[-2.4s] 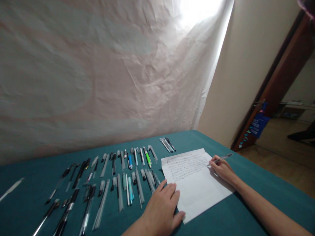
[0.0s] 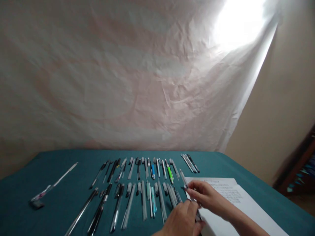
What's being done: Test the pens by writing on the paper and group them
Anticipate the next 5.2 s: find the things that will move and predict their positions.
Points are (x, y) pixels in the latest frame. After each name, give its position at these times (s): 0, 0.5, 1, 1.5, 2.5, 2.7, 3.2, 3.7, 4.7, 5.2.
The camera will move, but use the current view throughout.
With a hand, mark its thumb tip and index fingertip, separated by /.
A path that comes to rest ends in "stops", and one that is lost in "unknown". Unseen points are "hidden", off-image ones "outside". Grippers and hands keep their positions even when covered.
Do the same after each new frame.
clear pen with dark grip: (188, 191) (194, 157) (191, 159) (192, 163) stops
frosted clear pen: (176, 169) (176, 169) (176, 169) (175, 167) (169, 178) (166, 180) (156, 179) (143, 174) (153, 180) (152, 180)
thin ink refill: hidden hidden hidden hidden hidden hidden (161, 197) (168, 179) (171, 179) hidden
left hand: (200, 228)/(200, 211) (200, 218)/(192, 209) (172, 205)/(173, 203) (169, 206)/(173, 204) (162, 184)/(164, 185) (162, 182)/(163, 184) (152, 173)/(151, 174) (140, 173)/(141, 175) (151, 180)/(152, 180) (150, 180)/(150, 180)
right hand: (187, 189)/(189, 196) (194, 159)/(196, 163) (193, 159)/(194, 163) (174, 168)/(177, 163) (166, 184)/(169, 188) (164, 195)/(168, 200) (168, 210)/(171, 211) (175, 184)/(175, 190) (181, 159)/(172, 166) (172, 163)/(170, 164)

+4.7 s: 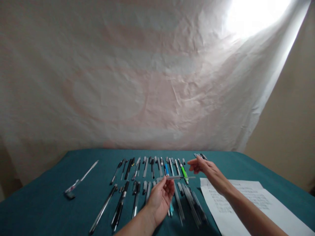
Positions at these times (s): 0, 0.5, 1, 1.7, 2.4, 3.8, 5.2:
small black pen end plug: (185, 163) (184, 162) (190, 164) (189, 179) (186, 180) hidden hidden
right hand: (197, 158)/(187, 164) (186, 162)/(183, 163) (191, 167)/(189, 167) (192, 181)/(188, 182) (189, 182)/(186, 183) (188, 181)/(185, 181) (190, 179)/(188, 178)

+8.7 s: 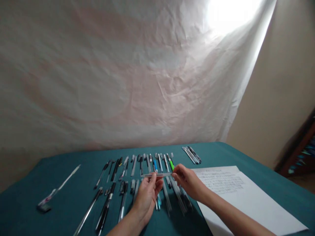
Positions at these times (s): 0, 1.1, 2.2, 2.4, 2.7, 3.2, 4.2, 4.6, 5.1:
frosted clear pen: (157, 175) (157, 174) (157, 175) (157, 175) (158, 175) (158, 175) (212, 196) (251, 169) (258, 177)
small black pen end plug: hidden hidden hidden hidden hidden hidden (228, 203) (270, 167) (276, 175)
left hand: (155, 176)/(157, 174) (156, 175)/(158, 174) (159, 175)/(158, 174) (158, 174)/(158, 174) (159, 174)/(158, 174) (159, 175)/(159, 173) (206, 190)/(206, 204) (219, 224)/(219, 214) (219, 228)/(212, 207)
right hand: (173, 175)/(175, 177) (173, 182)/(174, 179) (174, 172)/(176, 187) (173, 174)/(175, 184) (174, 172)/(177, 186) (174, 172)/(178, 185) (207, 200)/(194, 187) (233, 167)/(235, 173) (243, 175)/(245, 179)

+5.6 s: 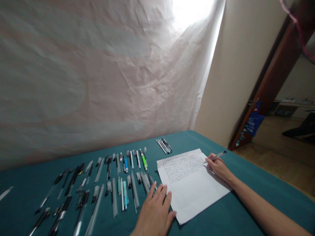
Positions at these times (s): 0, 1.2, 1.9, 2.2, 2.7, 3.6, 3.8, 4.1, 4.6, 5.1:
frosted clear pen: (216, 157) (214, 157) (216, 158) (213, 157) (152, 153) (147, 174) (142, 179) (147, 192) stops
clear pen cap: (145, 149) (145, 149) (145, 149) (145, 149) (145, 149) (146, 167) (141, 172) (137, 171) (140, 172) (141, 172)
right hand: (206, 159)/(209, 163) (206, 159)/(209, 163) (206, 159)/(209, 163) (203, 157)/(204, 160) (149, 153)/(148, 150) (142, 174)/(142, 166) (140, 182)/(138, 174) (141, 188)/(135, 179) (142, 186)/(139, 186) (141, 187)/(135, 186)

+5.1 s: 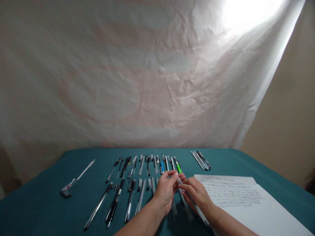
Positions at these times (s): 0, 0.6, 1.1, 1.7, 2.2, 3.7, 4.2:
frosted clear pen: (192, 199) (192, 200) (177, 176) (199, 153) (207, 159) stops
clear pen cap: (177, 177) (179, 178) (167, 168) (190, 146) (200, 152) hidden hidden
bright green and white pen: (178, 167) (178, 167) (178, 167) (178, 167) (178, 167) (184, 172) (172, 174)
left hand: (178, 173)/(176, 173) (181, 173)/(178, 174) (166, 163)/(164, 164) (171, 170)/(170, 167) (172, 178)/(175, 177) (174, 180)/(177, 179) (171, 168)/(174, 169)
right hand: (183, 192)/(178, 189) (185, 193)/(179, 188) (184, 185)/(180, 181) (208, 162)/(207, 163) (210, 163)/(212, 167) (183, 170)/(184, 167) (171, 175)/(173, 172)

